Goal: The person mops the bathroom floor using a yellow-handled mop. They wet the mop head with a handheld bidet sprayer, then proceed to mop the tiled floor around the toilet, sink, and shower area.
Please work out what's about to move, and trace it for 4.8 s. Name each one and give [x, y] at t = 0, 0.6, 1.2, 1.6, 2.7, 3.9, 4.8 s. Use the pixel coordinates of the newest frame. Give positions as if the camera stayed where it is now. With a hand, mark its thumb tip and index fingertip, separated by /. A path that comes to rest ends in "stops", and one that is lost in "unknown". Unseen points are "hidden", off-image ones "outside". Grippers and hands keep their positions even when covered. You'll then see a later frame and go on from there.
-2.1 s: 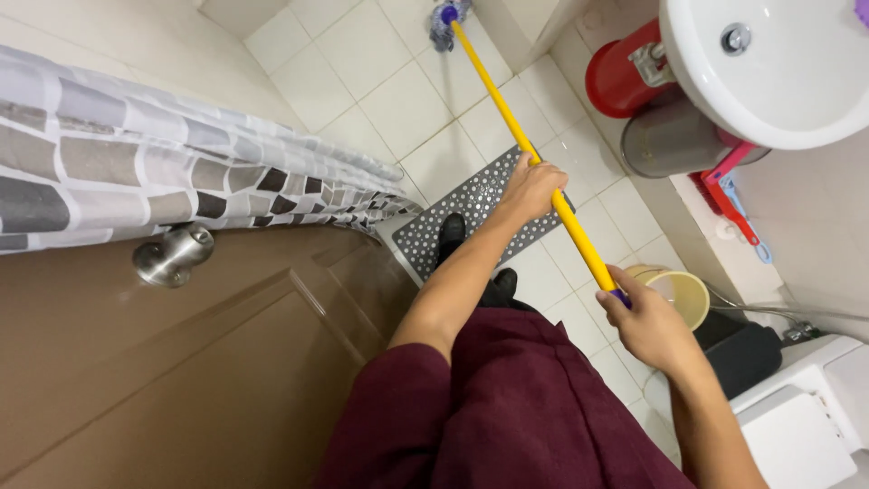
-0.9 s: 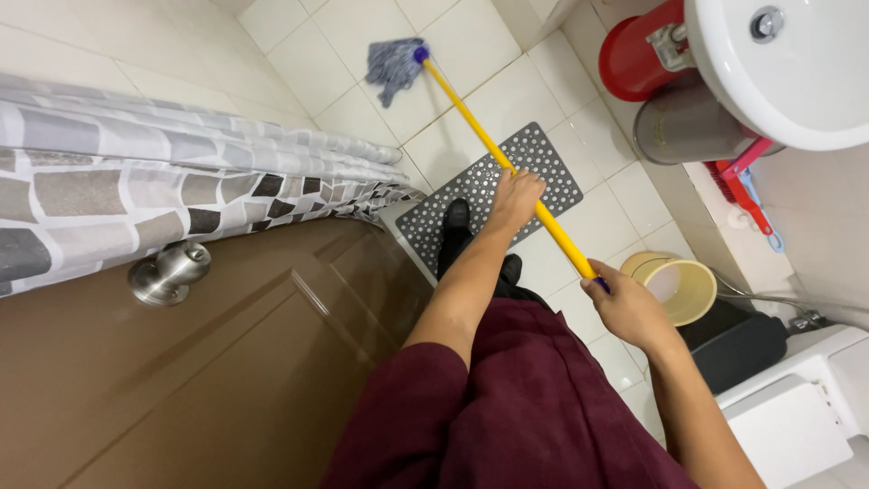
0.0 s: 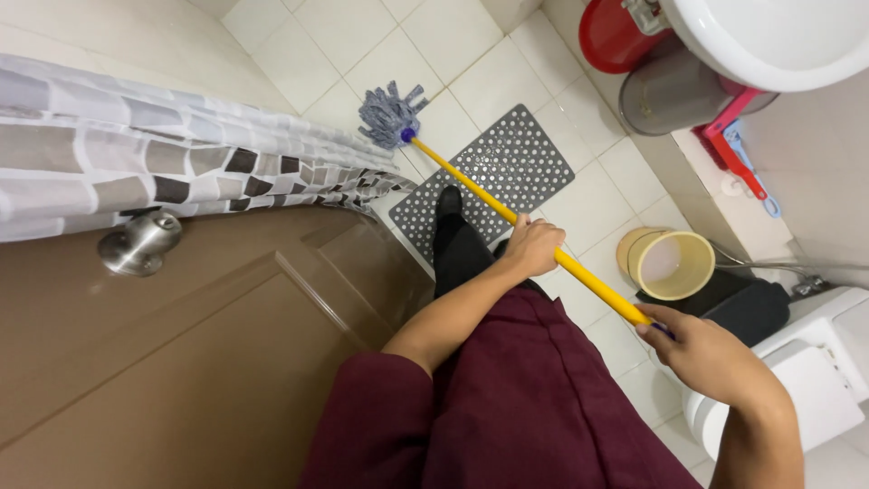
yellow-handled string mop: [497, 205] [515, 115] [512, 104] [549, 153] [524, 147] [447, 110] [338, 47]
left hand: [556, 251]/[558, 249] [536, 171]/[538, 175] [536, 186]/[538, 165] [603, 230]/[593, 226] [518, 224]/[525, 222] [504, 170]/[495, 170] [410, 92]/[398, 83]
right hand: [636, 327]/[643, 314] [564, 253]/[571, 244] [547, 240]/[548, 222] [626, 332]/[626, 304] [528, 290]/[531, 268] [536, 274]/[537, 236] [436, 117]/[436, 106]

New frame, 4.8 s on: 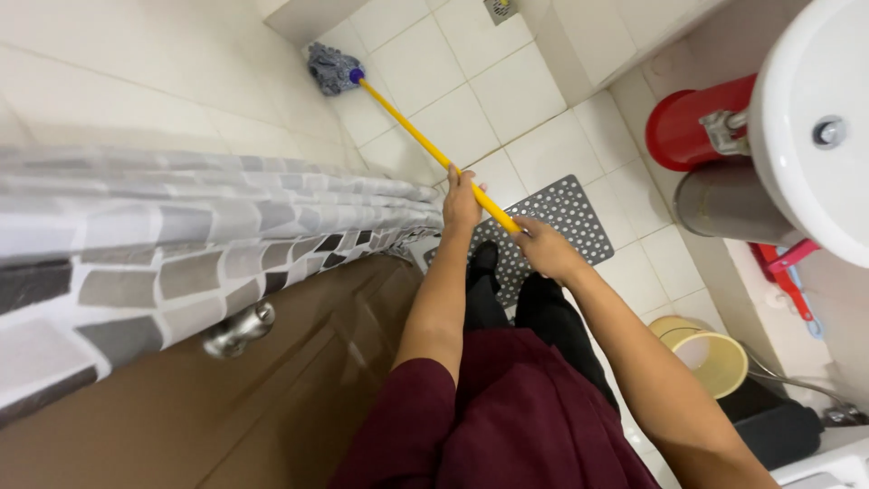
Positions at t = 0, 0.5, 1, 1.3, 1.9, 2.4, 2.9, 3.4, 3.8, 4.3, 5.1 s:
yellow-handled string mop: [428, 145] [512, 148] [548, 186] [532, 225] [588, 210] [575, 146] [397, 71] [494, 45] [544, 71] [537, 42] [538, 102]
left hand: [483, 186]/[472, 174] [572, 209]/[562, 192] [626, 235]/[594, 240] [608, 251]/[578, 262] [632, 242]/[613, 246] [630, 203]/[615, 210] [450, 85]/[434, 85] [545, 101]/[509, 61] [587, 146]/[574, 117] [599, 124]/[569, 106] [574, 176]/[554, 161]
right hand: [513, 238]/[513, 221] [588, 279]/[598, 262] [748, 425]/[744, 365] [770, 411]/[742, 356] [739, 359]/[734, 327] [757, 388]/[757, 327] [517, 159]/[517, 137] [559, 141]/[570, 128] [598, 191]/[607, 182] [625, 230]/[638, 198] [588, 243]/[599, 222]

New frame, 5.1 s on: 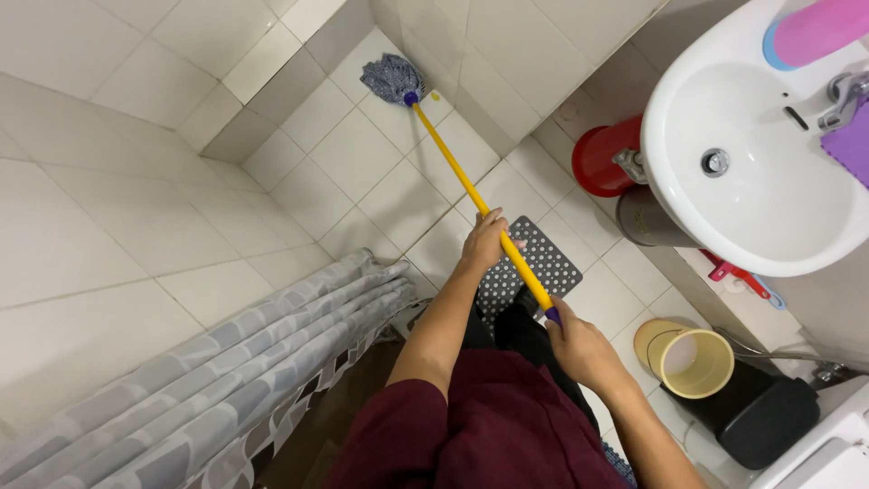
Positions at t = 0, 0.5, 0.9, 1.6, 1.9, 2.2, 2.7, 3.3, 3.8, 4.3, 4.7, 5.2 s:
yellow-handled string mop: [472, 193] [438, 205] [478, 226] [506, 216] [532, 260] [514, 272] [505, 229] [549, 268] [498, 215] [572, 267] [559, 269] [496, 198]
left hand: [523, 242]/[502, 231] [495, 236]/[481, 241] [531, 252]/[518, 249] [544, 249]/[534, 244] [592, 305]/[580, 300] [544, 321]/[549, 317] [547, 272]/[539, 267] [586, 329]/[589, 323] [515, 262]/[521, 261] [628, 328]/[622, 319] [588, 333]/[588, 325] [516, 249]/[517, 239]
right hand: [550, 319]/[555, 294] [555, 354]/[552, 311] [591, 345]/[592, 320] [584, 351]/[587, 329] [677, 455]/[678, 416] [595, 424]/[603, 396] [597, 378]/[603, 348] [641, 441]/[650, 411] [550, 348]/[560, 321] [710, 447]/[718, 422] [648, 420]/[653, 406] [552, 321]/[560, 301]

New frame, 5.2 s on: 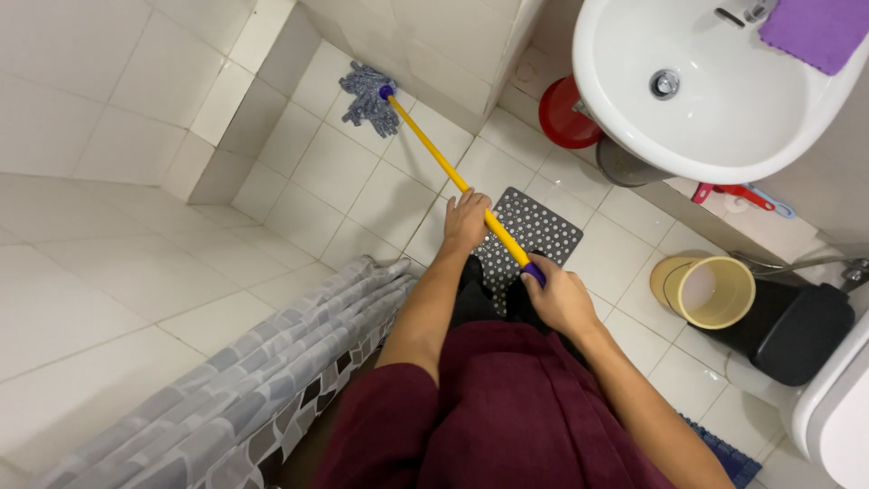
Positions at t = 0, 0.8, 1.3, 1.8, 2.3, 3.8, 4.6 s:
yellow-handled string mop: [452, 174] [414, 185] [477, 196] [450, 176] [487, 207] [573, 278] [520, 242]
left hand: [490, 219]/[489, 209] [461, 224]/[455, 211] [534, 243]/[523, 231] [490, 233]/[489, 207] [528, 235]/[519, 238] [572, 314]/[571, 312] [521, 284]/[526, 267]
right hand: [525, 278]/[531, 257] [502, 280]/[502, 265] [579, 315]/[576, 299] [526, 288]/[530, 274] [608, 363]/[608, 338] [643, 457]/[642, 425] [584, 373]/[576, 355]

